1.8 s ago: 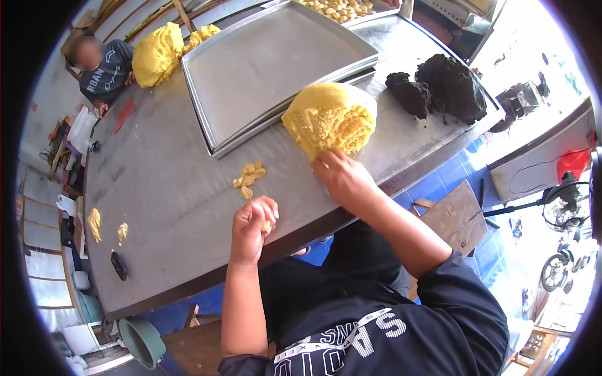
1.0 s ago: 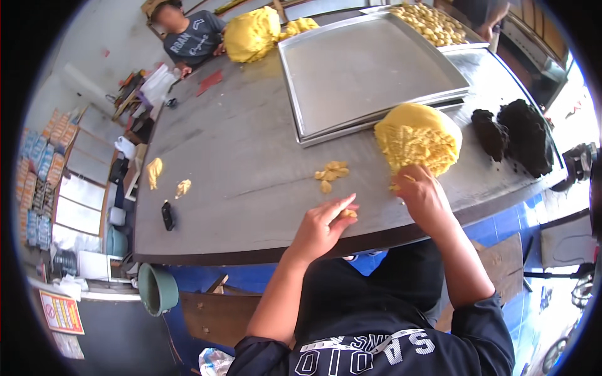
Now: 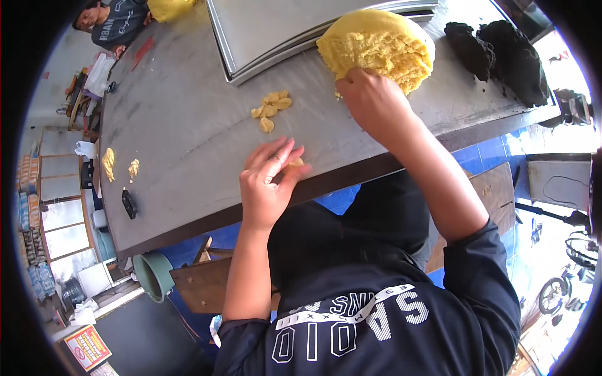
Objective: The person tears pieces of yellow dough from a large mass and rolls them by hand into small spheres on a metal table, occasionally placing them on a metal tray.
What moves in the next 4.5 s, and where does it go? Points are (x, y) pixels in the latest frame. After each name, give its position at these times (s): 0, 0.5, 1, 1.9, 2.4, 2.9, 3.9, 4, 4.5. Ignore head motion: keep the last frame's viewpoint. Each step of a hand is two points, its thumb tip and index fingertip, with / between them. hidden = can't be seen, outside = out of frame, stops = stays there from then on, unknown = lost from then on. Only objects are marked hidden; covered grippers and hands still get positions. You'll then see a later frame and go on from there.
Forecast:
small pale dough piece: (295, 164) (297, 164) (301, 158) (293, 161) outside stops
small pale dough piece: (257, 113) (257, 113) (257, 113) (257, 113) (242, 124) (239, 131) (282, 157) (278, 155) (280, 152)
lump of yellow dough filling: (339, 94) (349, 110) (338, 100) (365, 112) (356, 117) (330, 109) (368, 115) (358, 104) (366, 118)
left hand: (292, 158)/(293, 141) (290, 166)/(288, 158) (290, 165)/(286, 164) (287, 173)/(280, 166) (238, 122)/(238, 126) (239, 133)/(234, 122) (279, 158)/(282, 138) (281, 156)/(278, 133) (291, 163)/(279, 145)
right hand: (355, 96)/(356, 96) (357, 117)/(353, 109) (348, 115)/(331, 103) (371, 118)/(369, 112) (363, 125)/(358, 118) (339, 114)/(338, 113) (372, 126)/(371, 113) (364, 118)/(363, 109) (369, 127)/(372, 113)

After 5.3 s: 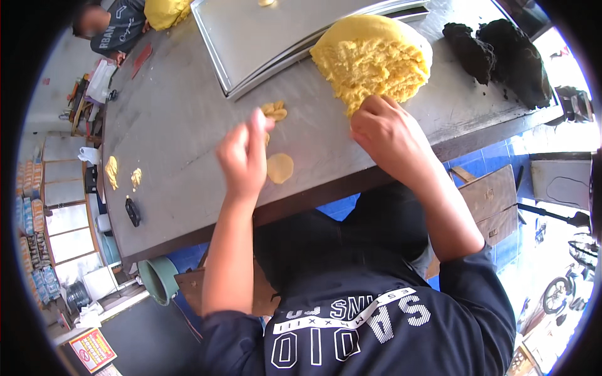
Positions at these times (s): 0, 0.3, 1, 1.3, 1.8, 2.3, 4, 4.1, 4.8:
small pale dough piece: (279, 168) (279, 169) (273, 171) (283, 183) (282, 170) (281, 176) (259, 174) (260, 174) (290, 168)
lump of yellow dough filling: (354, 130) (342, 146) (283, 172) (285, 180) (283, 170) hidden hidden hidden hidden
left hand: (269, 122)/(269, 134) (264, 166)/(262, 164) (299, 171)/(288, 162) (321, 191)/(296, 172) (318, 193)/(301, 173) (273, 161)/(288, 164) (257, 158)/(270, 179) (266, 162)/(272, 181) (291, 169)/(287, 137)
right hand: (356, 132)/(362, 127) (352, 156)/(345, 141) (301, 178)/(293, 168) (307, 187)/(292, 173) (322, 152)/(316, 123) (332, 136)/(329, 119) (391, 102)/(385, 79) (379, 105)/(375, 85) (356, 121)/(357, 121)

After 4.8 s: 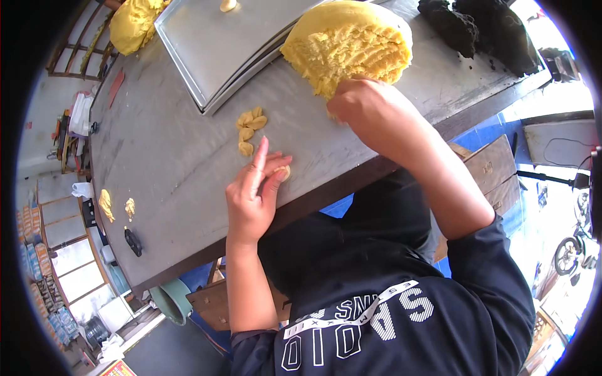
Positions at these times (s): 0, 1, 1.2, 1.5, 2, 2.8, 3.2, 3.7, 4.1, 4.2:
small pale dough piece: (284, 172) (276, 183) (277, 181) (278, 182) (279, 184) (202, 4) stops
small pale dough piece: (245, 149) (245, 149) (245, 149) (245, 149) (245, 149) (245, 144) (266, 176) (266, 170) (274, 173) (277, 174)
lump of yellow dough filling: (333, 113) (349, 113) (352, 113) (337, 97) (338, 103) (345, 123) (347, 113) (363, 123) (352, 122) (350, 112)
left hand: (286, 173)/(277, 140) (282, 186)/(261, 150) (280, 190)/(276, 181) (279, 178)/(271, 175) (277, 179)/(267, 181) (249, 145)/(237, 137) (265, 182)/(262, 167) (276, 179)/(270, 164) (300, 109)/(292, 123) (287, 106)/(282, 120)
right hand: (348, 113)/(349, 113) (357, 125)/(354, 117) (362, 135)/(353, 127) (357, 109)/(343, 103) (357, 114)/(347, 106) (352, 130)/(343, 118) (355, 121)/(354, 110) (355, 133)/(361, 125) (361, 129)/(354, 122) (353, 124)/(350, 117)

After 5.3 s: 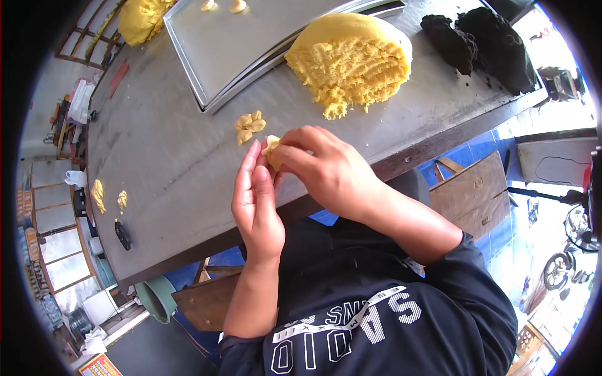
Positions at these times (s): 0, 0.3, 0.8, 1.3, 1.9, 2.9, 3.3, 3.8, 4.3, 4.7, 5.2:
small pale dough piece: (269, 147) (269, 151) (280, 188) (273, 176) (265, 176) (282, 192) (281, 191) (288, 197) (269, 193) (258, 181) (288, 171)
lump of yellow dough filling: (276, 156) (277, 158) (282, 186) (270, 176) hidden hidden hidden hidden hidden hidden hidden
left hand: (250, 167)/(250, 141) (269, 170)/(270, 151) (318, 196)/(291, 176) (277, 175)/(280, 171) (261, 160)/(272, 166) (331, 208)/(293, 183) (322, 195)/(292, 182) (325, 199)/(299, 191) (305, 200)/(281, 200) (266, 179)/(262, 174) (283, 183)/(285, 147)
right hand: (292, 169)/(283, 158) (297, 173)/(282, 165) (302, 196)/(280, 176) (335, 128)/(327, 119) (333, 147)/(333, 142) (305, 190)/(299, 180) (303, 197)/(299, 186) (302, 181)/(291, 154) (334, 123)/(332, 111) (399, 105)/(388, 84) (355, 118)/(351, 112)

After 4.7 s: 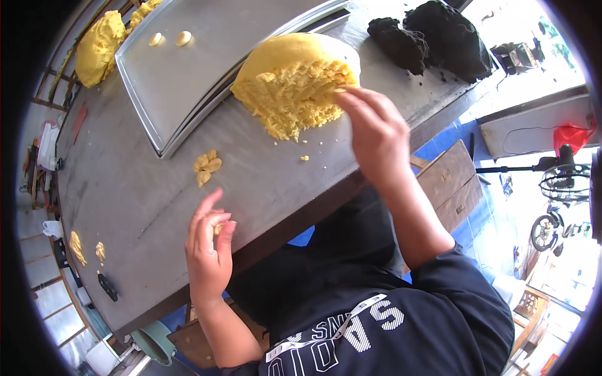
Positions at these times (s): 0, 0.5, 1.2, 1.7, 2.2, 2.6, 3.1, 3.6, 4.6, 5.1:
small pale dough piece: (218, 228) (245, 213) (237, 232) (233, 232) (232, 233) (177, 63) stops
small pale dough piece: (201, 162) (201, 162) (201, 162) (201, 162) (201, 162) (197, 162) (226, 204) (220, 217) (218, 220) (223, 215)
lump of yellow dough filling: hidden hidden (272, 153) (280, 152) (296, 151) (298, 149) (302, 145) (303, 155) (309, 154) (283, 173)
left hand: (228, 220)/(224, 216) (246, 220)/(240, 185) (238, 225)/(224, 202) (229, 227)/(223, 225) (227, 222)/(223, 217) (198, 158)/(185, 156) (222, 212)/(223, 196) (232, 227)/(221, 211) (195, 206)/(194, 207) (210, 214)/(206, 204)
right hand: (347, 121)/(332, 102) (304, 142)/(299, 137) (291, 152)/(283, 150) (295, 164)/(290, 152) (306, 158)/(297, 145) (302, 153)/(299, 141) (315, 155)/(308, 148) (291, 160)/(295, 149) (310, 164)/(305, 150) (295, 187)/(283, 173)

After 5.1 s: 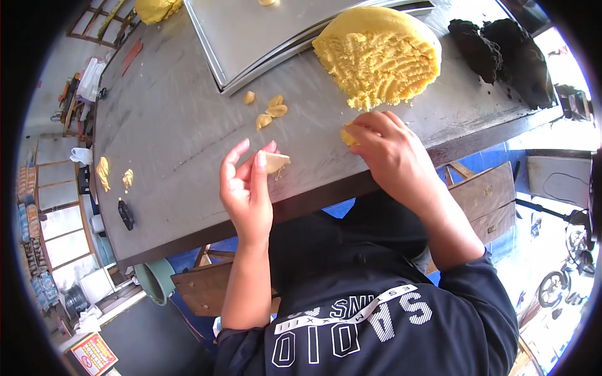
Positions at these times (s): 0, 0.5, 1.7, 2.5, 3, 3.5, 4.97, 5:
small pale dough piece: (276, 163) (290, 156) (305, 190) (227, 179) (233, 171) (245, 175) hidden hidden
lump of yellow dough filling: (350, 136) (300, 153) (305, 189) (227, 179) (232, 172) hidden hidden hidden
left hand: (264, 157)/(261, 147) (276, 146)/(280, 130) (340, 213)/(307, 182) (201, 159)/(229, 169) (234, 155)/(249, 166) (253, 158)/(264, 173) (277, 166)/(276, 184) (256, 161)/(266, 185)
right hand: (358, 153)/(350, 136) (317, 164)/(312, 149) (310, 185)/(298, 150) (282, 180)/(283, 174) (288, 180)/(291, 178) (303, 171)/(299, 168) (377, 121)/(363, 108) (380, 124)/(367, 112)

